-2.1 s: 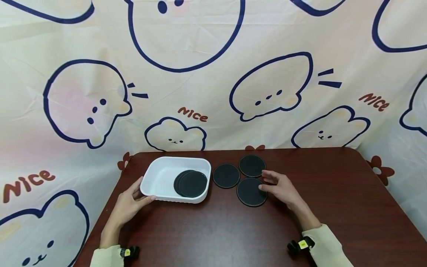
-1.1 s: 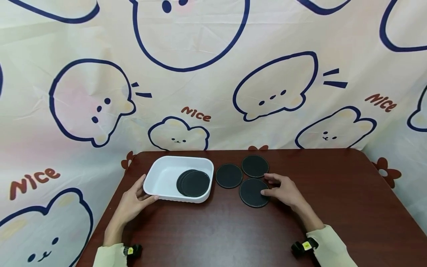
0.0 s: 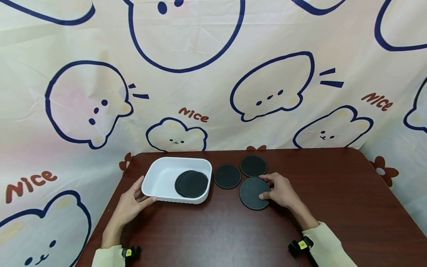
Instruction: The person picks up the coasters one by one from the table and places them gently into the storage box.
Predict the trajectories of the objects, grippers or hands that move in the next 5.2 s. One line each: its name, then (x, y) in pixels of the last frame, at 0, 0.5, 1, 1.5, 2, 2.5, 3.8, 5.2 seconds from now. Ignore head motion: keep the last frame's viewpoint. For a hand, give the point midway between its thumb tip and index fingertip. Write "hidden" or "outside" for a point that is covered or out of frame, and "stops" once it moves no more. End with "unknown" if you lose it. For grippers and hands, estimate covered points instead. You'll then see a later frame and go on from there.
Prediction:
round black coaster: (255, 194) (255, 193) (256, 193) (256, 193) (253, 188) (246, 187) (221, 182) (195, 178)
right hand: (255, 187) (257, 184) (258, 183) (258, 181) (258, 177) (251, 176) (227, 173) (201, 169)

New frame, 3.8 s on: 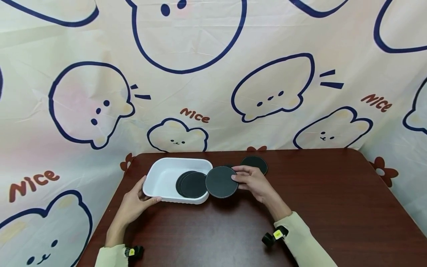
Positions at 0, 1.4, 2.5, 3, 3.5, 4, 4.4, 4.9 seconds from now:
round black coaster: (222, 182) (197, 178) (194, 182) stops
right hand: (228, 173) (202, 170) (201, 167) (212, 167) (221, 168) (238, 163) (252, 161) (261, 158)

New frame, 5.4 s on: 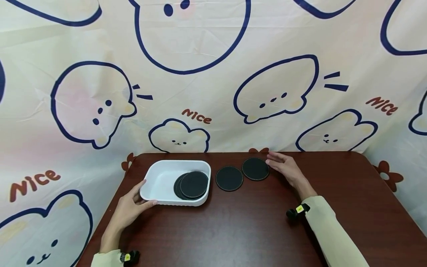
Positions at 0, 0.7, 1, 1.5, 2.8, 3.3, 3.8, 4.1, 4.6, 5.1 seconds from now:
right hand: (264, 156) (255, 156) (253, 161) (253, 163) (259, 162) (263, 164) (266, 159) (266, 158) (263, 159) (258, 160)

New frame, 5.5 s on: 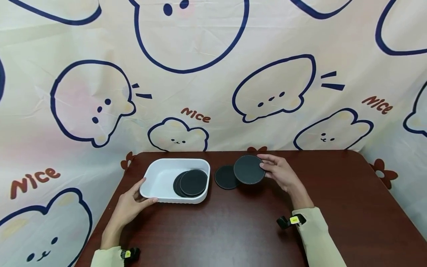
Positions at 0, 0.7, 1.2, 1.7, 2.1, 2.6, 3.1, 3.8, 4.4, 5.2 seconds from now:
round black coaster: (250, 170) (250, 169) (239, 172) (223, 174) (213, 175) (203, 176) (195, 177) (191, 179) (190, 182) (190, 182)
right hand: (255, 159) (256, 159) (245, 161) (229, 163) (219, 164) (210, 165) (200, 166) (194, 167) (208, 160) (235, 161)

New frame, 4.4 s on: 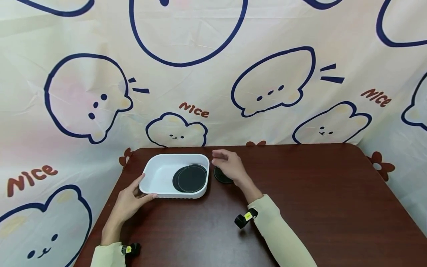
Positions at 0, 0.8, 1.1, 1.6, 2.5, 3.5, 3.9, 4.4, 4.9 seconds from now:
round black coaster: (225, 174) (225, 174) (225, 174) (225, 174) (227, 171) (233, 172) (234, 171) (233, 168) (234, 166)
right hand: (208, 156) (234, 157) (238, 156) (230, 158) (227, 166) (234, 165) (236, 161) (237, 159) (238, 159)

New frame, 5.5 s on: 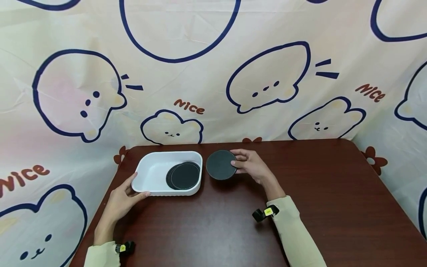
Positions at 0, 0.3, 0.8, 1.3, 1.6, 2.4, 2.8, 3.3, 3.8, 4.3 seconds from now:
round black coaster: (222, 165) (213, 166) (206, 166) (195, 168) (191, 168) (184, 170) (183, 171) (183, 176) stops
right hand: (227, 156) (219, 158) (211, 158) (201, 159) (197, 159) (189, 160) (186, 163) (186, 161) (196, 159) (211, 159)

